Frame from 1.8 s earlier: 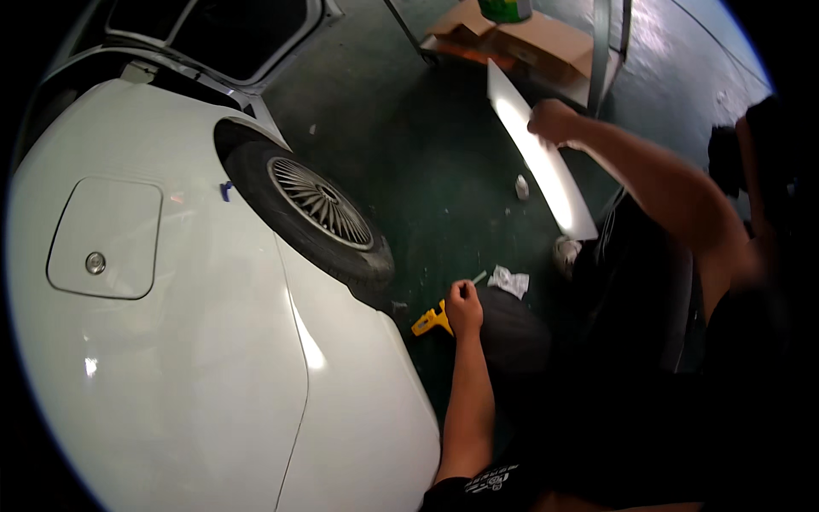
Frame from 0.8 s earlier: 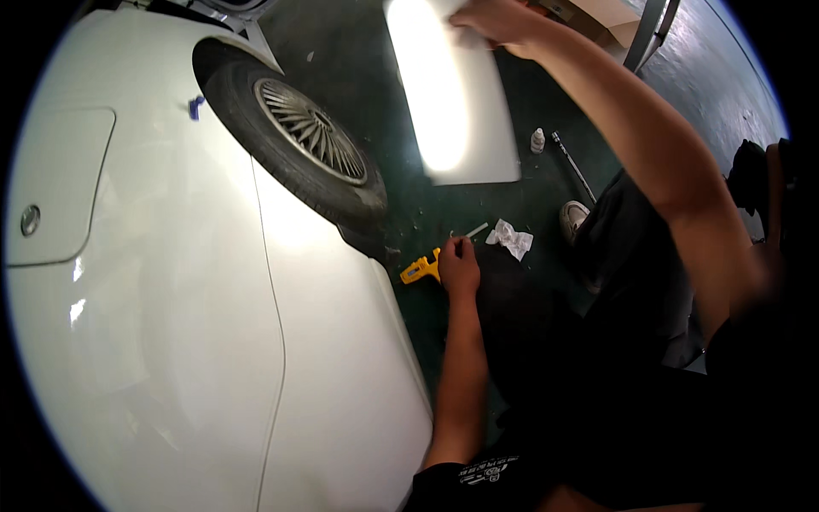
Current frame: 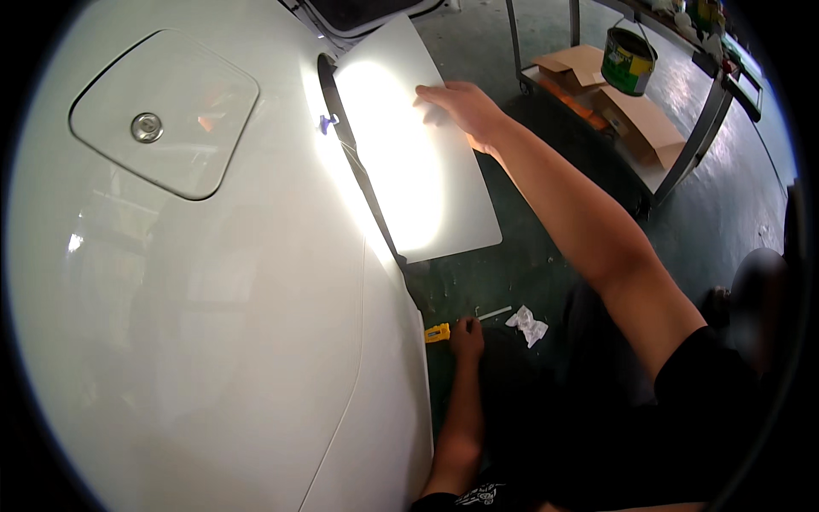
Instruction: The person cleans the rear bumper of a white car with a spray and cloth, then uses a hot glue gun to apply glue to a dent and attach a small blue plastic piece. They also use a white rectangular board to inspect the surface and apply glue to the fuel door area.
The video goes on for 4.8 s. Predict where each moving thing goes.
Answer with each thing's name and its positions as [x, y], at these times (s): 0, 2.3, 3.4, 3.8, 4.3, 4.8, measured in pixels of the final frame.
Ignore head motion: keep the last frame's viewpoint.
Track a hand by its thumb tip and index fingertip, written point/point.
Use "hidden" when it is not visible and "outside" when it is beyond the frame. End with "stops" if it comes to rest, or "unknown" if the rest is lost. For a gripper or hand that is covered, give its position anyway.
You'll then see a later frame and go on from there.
white rectangular LED light board: [412, 147] [356, 51] [359, 50] [359, 43] stops
left hand: [475, 318]/[472, 320] [489, 310]/[486, 311] [487, 311]/[485, 313] [498, 305]/[495, 307] [498, 309]/[494, 309] [504, 309]/[501, 309]
right hand: [420, 91]/[417, 106] [390, 34]/[394, 37] [422, 57]/[430, 47] [585, 216]/[585, 211] [609, 210]/[608, 208] [620, 207]/[618, 202]

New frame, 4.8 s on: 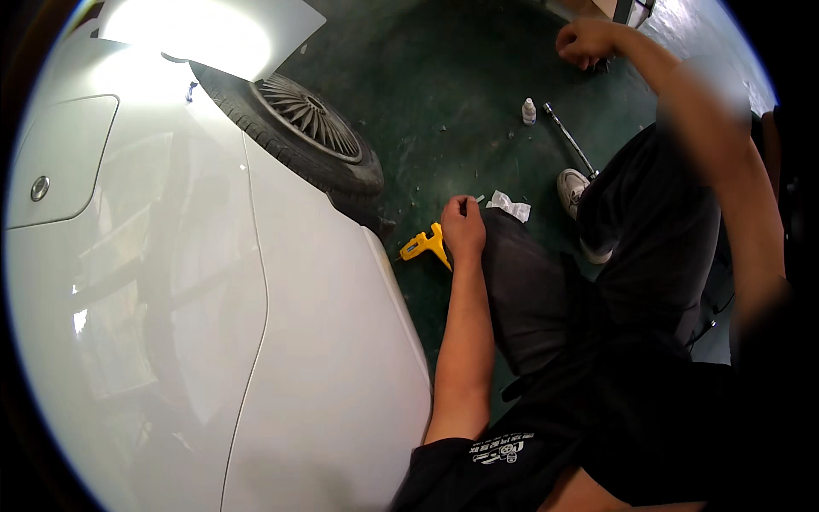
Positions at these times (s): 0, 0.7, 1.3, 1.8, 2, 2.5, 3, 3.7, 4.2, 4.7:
left hand: [470, 198]/[469, 199] [504, 208]/[501, 207] [355, 194]/[336, 198] [339, 25]/[307, 44] outside/[303, 17] outside/[271, 22] [263, 38]/[224, 64] [205, 508]/outside outside unknown

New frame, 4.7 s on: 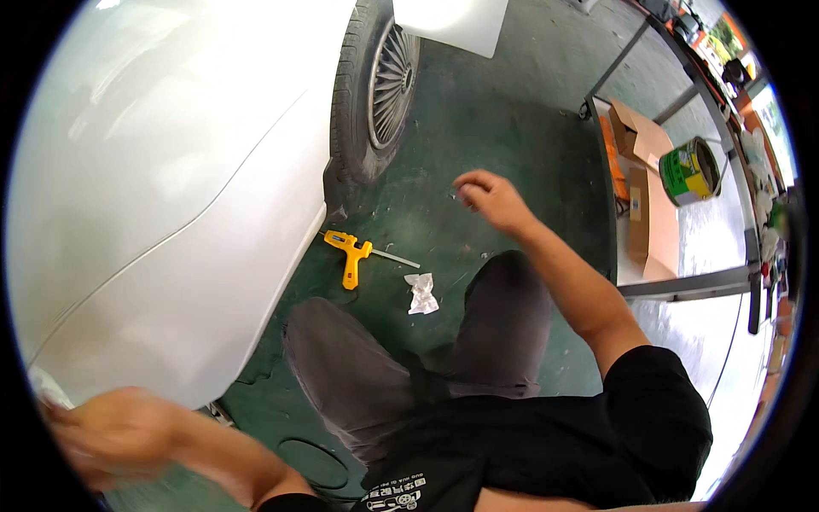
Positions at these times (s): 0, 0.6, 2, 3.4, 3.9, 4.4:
yellow hot glue gun: [349, 250] [349, 245] [441, 255] [445, 272] stops
small pink plastic pull tab: hidden [553, 311] [553, 241] [534, 241] stops
right hand: [470, 187]/[463, 182] [548, 316]/[551, 310] [561, 247]/[564, 238] [537, 251]/[536, 240] stops

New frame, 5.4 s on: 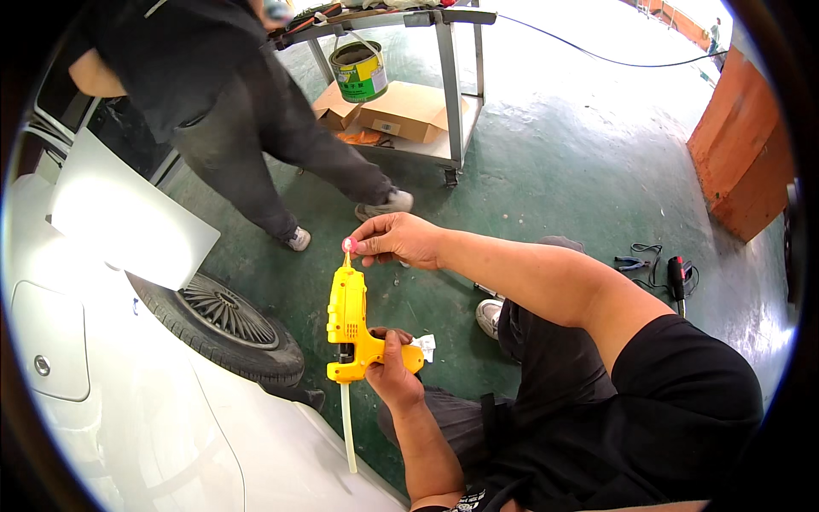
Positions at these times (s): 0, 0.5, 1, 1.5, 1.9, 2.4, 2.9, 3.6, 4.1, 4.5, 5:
yellow hot glue gun: [352, 329] [353, 329] [353, 329] [354, 326] [361, 315] [385, 384] [373, 396] stops
small pink plastic pull tab: [349, 244] [351, 248] [351, 247] [354, 246] [366, 222] [296, 260] [164, 306] [149, 312] [147, 314] stops
left hand: [394, 334]/[385, 330] [392, 334]/[387, 329] [393, 336]/[385, 330] [391, 335]/[384, 328] [381, 331]/[367, 326] [404, 389]/[388, 389] [353, 374]/[353, 373] [346, 390]/[357, 393] stops
right hand: [355, 245]/[349, 245] [356, 249]/[351, 249] [356, 249]/[352, 249] [359, 246]/[352, 248] [372, 223]/[363, 222] [303, 258]/[297, 258] [169, 302]/[165, 305] [150, 310]/[150, 309] [150, 311]/[148, 305] stops

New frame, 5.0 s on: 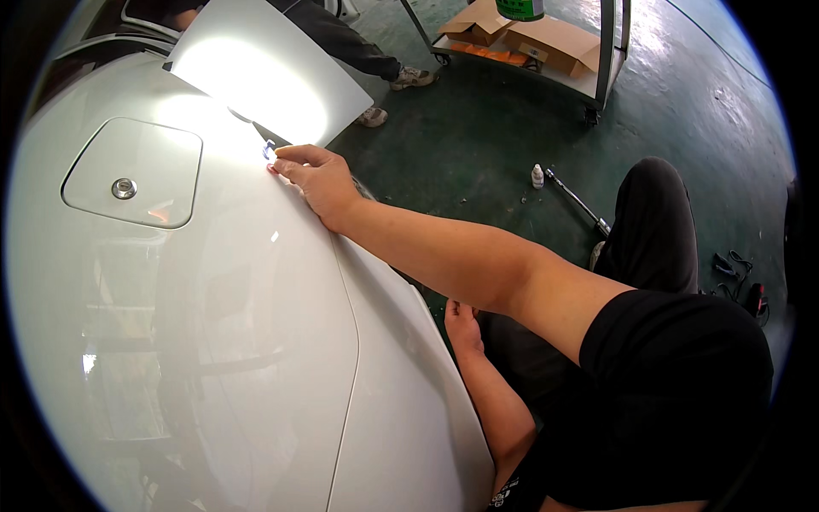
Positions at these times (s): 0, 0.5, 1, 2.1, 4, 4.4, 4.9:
left hand: [462, 291]/[468, 293] [463, 291]/[468, 293] [461, 292]/[468, 291] [456, 295]/[456, 292] outside outside outside
right hand: [278, 166]/[275, 160] [277, 165]/[275, 161] [277, 167]/[275, 162] [410, 108]/[399, 113] unknown

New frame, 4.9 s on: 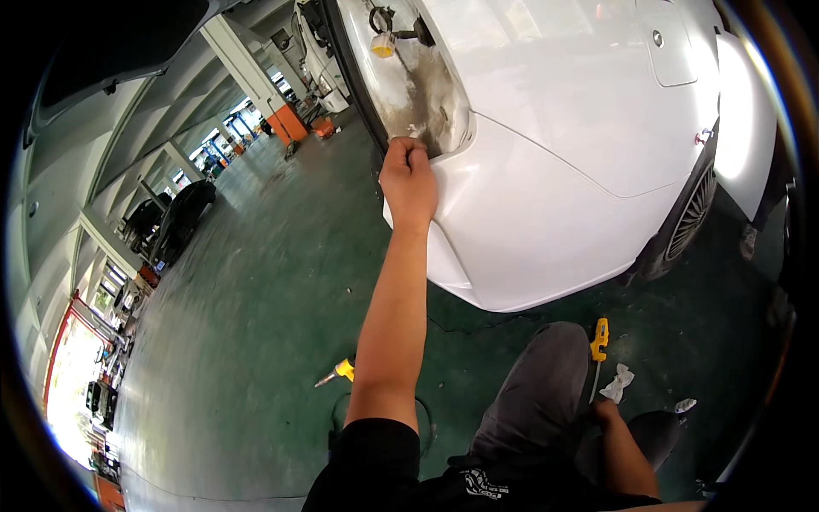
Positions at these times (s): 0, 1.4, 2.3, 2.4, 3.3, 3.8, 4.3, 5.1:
left hand: [417, 148]/[423, 145] [399, 162]/[410, 161] [403, 157]/[409, 153] [404, 157]/[409, 153] [406, 156]/[411, 155] [408, 160]/[412, 155] [404, 163]/[409, 157] [405, 167]/[406, 166]

